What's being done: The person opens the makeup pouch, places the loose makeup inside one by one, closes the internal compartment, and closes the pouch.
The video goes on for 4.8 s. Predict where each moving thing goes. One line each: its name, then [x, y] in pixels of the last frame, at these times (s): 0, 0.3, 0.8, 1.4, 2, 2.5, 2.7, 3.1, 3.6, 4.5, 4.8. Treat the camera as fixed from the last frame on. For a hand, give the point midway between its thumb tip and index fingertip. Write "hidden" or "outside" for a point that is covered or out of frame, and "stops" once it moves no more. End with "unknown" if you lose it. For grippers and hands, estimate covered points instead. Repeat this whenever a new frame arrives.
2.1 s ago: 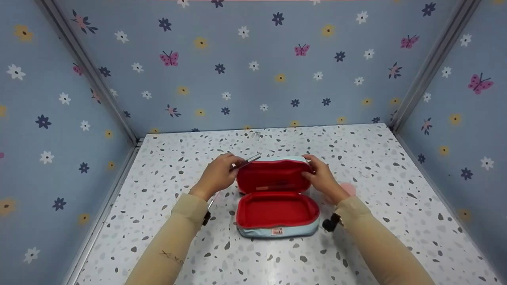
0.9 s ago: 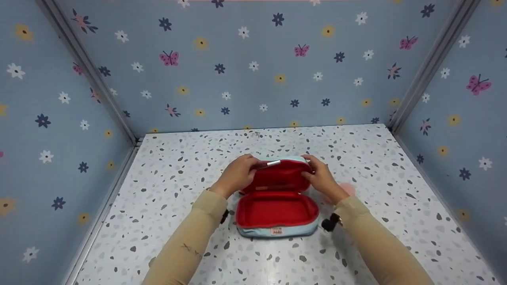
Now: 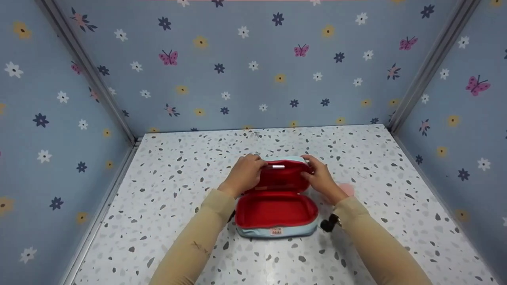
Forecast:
gray makeup pencil with silver cap: [269, 167] [273, 168] [276, 171] [277, 174] [276, 177] [278, 179] stops
left hand: [259, 163] [263, 164] [266, 166] [268, 170] [266, 170] [261, 169] [261, 170] [260, 170] [260, 170] [245, 165] [237, 167]

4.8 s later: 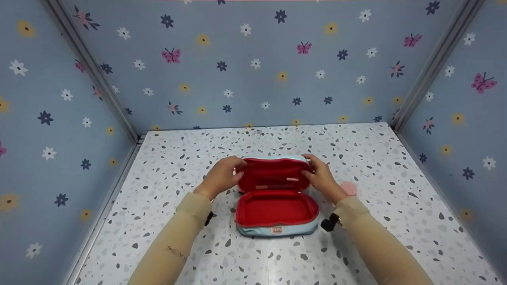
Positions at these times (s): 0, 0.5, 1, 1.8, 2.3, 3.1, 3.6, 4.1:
left hand: [240, 165] [228, 171] [221, 176] [211, 187] [209, 193] [206, 194] [208, 196] [206, 199]

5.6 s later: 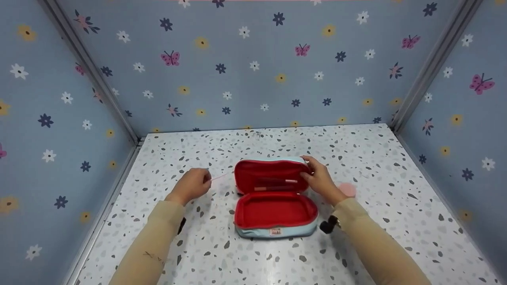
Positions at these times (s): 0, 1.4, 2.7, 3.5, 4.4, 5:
thin pink makeup brush: [217, 177] [228, 169] [257, 170] [266, 171] [274, 173] [275, 176]
left hand: [205, 178] [219, 168] [249, 167] [259, 167] [270, 170] [268, 169]

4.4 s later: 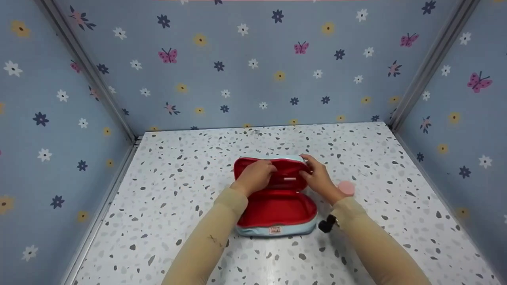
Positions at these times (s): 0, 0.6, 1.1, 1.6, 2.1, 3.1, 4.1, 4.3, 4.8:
left hand: [269, 169] [267, 168] [265, 168] [261, 169] [258, 167] [237, 160] stops

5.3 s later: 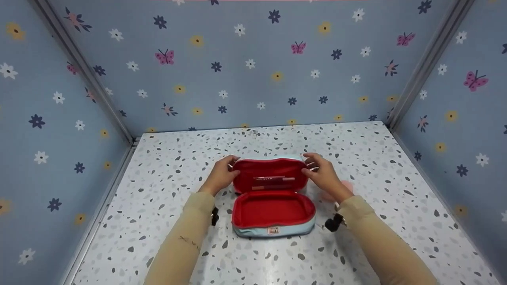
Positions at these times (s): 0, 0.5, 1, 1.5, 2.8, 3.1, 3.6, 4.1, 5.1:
round pink makeup container: [346, 187] [346, 187] [346, 187] [346, 187] [345, 187] [345, 186] [343, 184] [334, 183] [305, 189]
right hand: [298, 159] [308, 160] [324, 164] [331, 171] [334, 182] [335, 182] [333, 179] [325, 179] [297, 186]

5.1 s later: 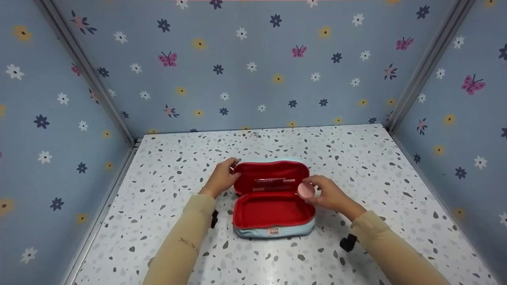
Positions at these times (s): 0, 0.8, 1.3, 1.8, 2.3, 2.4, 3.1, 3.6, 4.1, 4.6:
round pink makeup container: [306, 190] [283, 196] [272, 199] [264, 204] [260, 210] stops
right hand: [298, 187] [274, 192] [263, 196] [255, 201] [251, 206] [251, 206] [255, 202] [272, 194] [288, 189] [302, 185]

